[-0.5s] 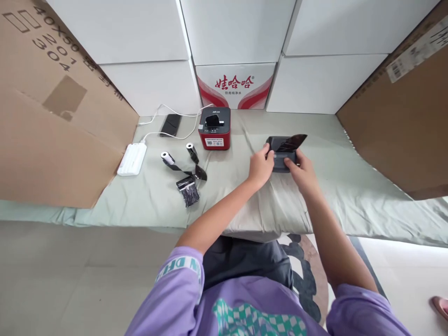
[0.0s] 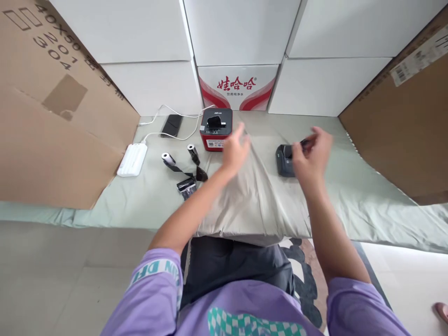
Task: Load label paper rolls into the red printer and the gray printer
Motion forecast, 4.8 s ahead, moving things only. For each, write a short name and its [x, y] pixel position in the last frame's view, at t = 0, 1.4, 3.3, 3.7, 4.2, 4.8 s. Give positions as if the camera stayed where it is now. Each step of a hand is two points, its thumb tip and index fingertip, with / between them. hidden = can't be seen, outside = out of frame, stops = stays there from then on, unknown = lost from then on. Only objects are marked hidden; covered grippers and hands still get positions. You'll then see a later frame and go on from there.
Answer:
red printer with dark lid: [216, 129] [242, 179] stops
white paper roll with dark tail: [168, 160] [168, 160] [168, 160] [168, 160] [168, 160] [188, 145]
white paper roll with short gray tail: hidden hidden [136, 169] [148, 164] [152, 166] [152, 166]
left hand: [246, 136]/[241, 123] [224, 185]/[226, 166] [138, 174]/[137, 163] [149, 167]/[150, 157] [166, 157]/[163, 149] [185, 151]/[175, 142]
right hand: [289, 144]/[302, 126] [242, 206]/[262, 172] [260, 153]/[255, 157] stops

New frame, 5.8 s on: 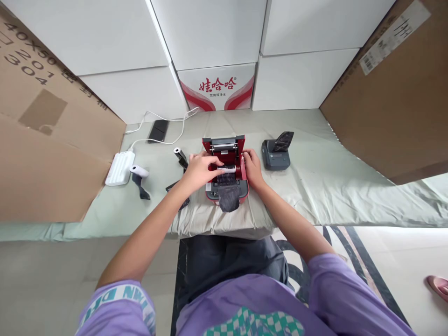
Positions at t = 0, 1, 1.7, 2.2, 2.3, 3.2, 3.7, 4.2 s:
red printer with dark lid: [226, 175] [228, 178] [226, 177] [222, 170] [219, 153] [221, 133] stops
small gray printer: [276, 156] [276, 156] [276, 156] [276, 156] [276, 156] [275, 155] [271, 157] [225, 178]
left hand: [225, 170]/[223, 168] [207, 163]/[212, 158] [211, 175]/[208, 163] [204, 172]/[205, 162] [200, 156]/[203, 146] [225, 145]/[205, 125] [222, 145]/[201, 131] [215, 177]/[219, 171]
right hand: [245, 152]/[241, 154] [247, 153]/[239, 153] [242, 170]/[236, 150] [225, 195]/[237, 155] [221, 177]/[231, 141] [271, 158]/[287, 145] [261, 169]/[283, 148] [214, 191]/[239, 165]

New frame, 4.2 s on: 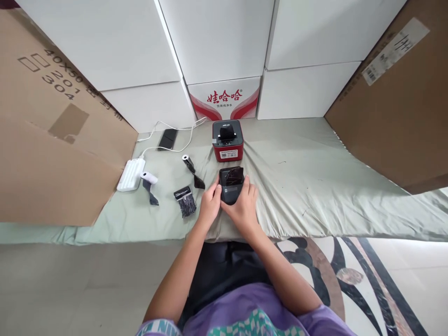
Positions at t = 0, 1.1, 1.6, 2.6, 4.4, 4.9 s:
small gray printer: [232, 185] [231, 188] [231, 187] [231, 185] [233, 174] [233, 174]
thin roll of streaked black paper: [184, 198] [184, 198] [184, 198] [184, 198] [184, 198] [176, 191]
black paper roll with long tail: hidden hidden [231, 174] [228, 175] [165, 172] [165, 170]
right hand: [221, 197]/[246, 172] [223, 203]/[244, 179] [243, 178]/[238, 164] [238, 174]/[231, 171] [164, 165]/[164, 160] [180, 187]/[180, 183]

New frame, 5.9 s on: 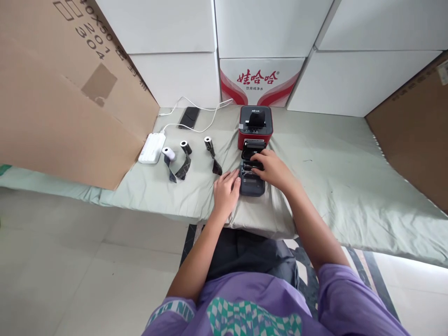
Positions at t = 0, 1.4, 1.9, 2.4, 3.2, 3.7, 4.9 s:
red printer with dark lid: [255, 125] [255, 125] [255, 125] [255, 125] [255, 127] [259, 163] [253, 168]
small gray printer: [253, 177] [251, 179] [255, 177] [323, 166] [320, 169] stops
left hand: [238, 178]/[240, 170] [243, 180]/[246, 171] [246, 181]/[247, 167] [319, 167]/[313, 154] [243, 126]/[247, 127] [243, 170]/[245, 162] [236, 170]/[236, 159]
right hand: [254, 168]/[249, 161] [258, 170]/[257, 157] [244, 192]/[267, 167] [305, 177]/[327, 162] [251, 141]/[261, 123] [256, 186]/[274, 161] [287, 140]/[278, 144]

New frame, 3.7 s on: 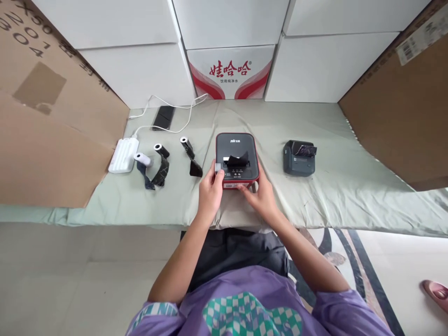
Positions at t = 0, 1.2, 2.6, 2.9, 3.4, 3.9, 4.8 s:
white paper roll with dark tail: hidden [232, 161] [118, 183] stops
black paper roll with long tail: [162, 151] [162, 151] [162, 151] [162, 151] [161, 152] [172, 137] [233, 159]
left hand: [222, 169]/[224, 160] [215, 169]/[215, 158] [135, 182]/[127, 180] [133, 163]/[128, 155] [159, 155]/[166, 144] [169, 136]/[164, 124] [233, 159]/[236, 155]
right hand: [237, 183]/[252, 156] [264, 132]/[257, 137] [252, 133]/[250, 140] stops

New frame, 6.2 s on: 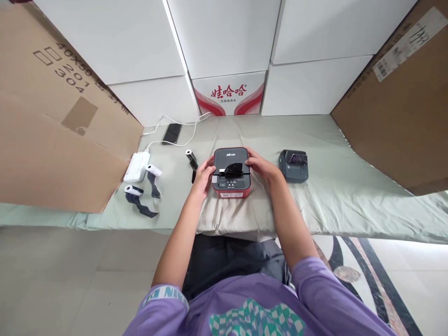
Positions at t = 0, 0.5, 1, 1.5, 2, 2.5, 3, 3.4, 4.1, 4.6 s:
red printer with dark lid: [231, 173] [232, 172] [231, 173] [233, 145] [232, 138] [231, 131] stops
small gray printer: [293, 166] [293, 166] [293, 166] [293, 166] [293, 166] [292, 166] [236, 176] stops
left hand: [216, 166]/[216, 155] [216, 166]/[216, 155] [216, 166]/[215, 157] [218, 150]/[220, 140] unknown
right hand: [246, 163]/[239, 153] [246, 164]/[238, 155] [245, 164]/[236, 151] [230, 168]/[247, 138] [237, 146]/[253, 128] [297, 166]/[302, 156] [239, 177]/[245, 165] [245, 163]/[246, 155] [246, 168]/[248, 154] [245, 163]/[244, 162]

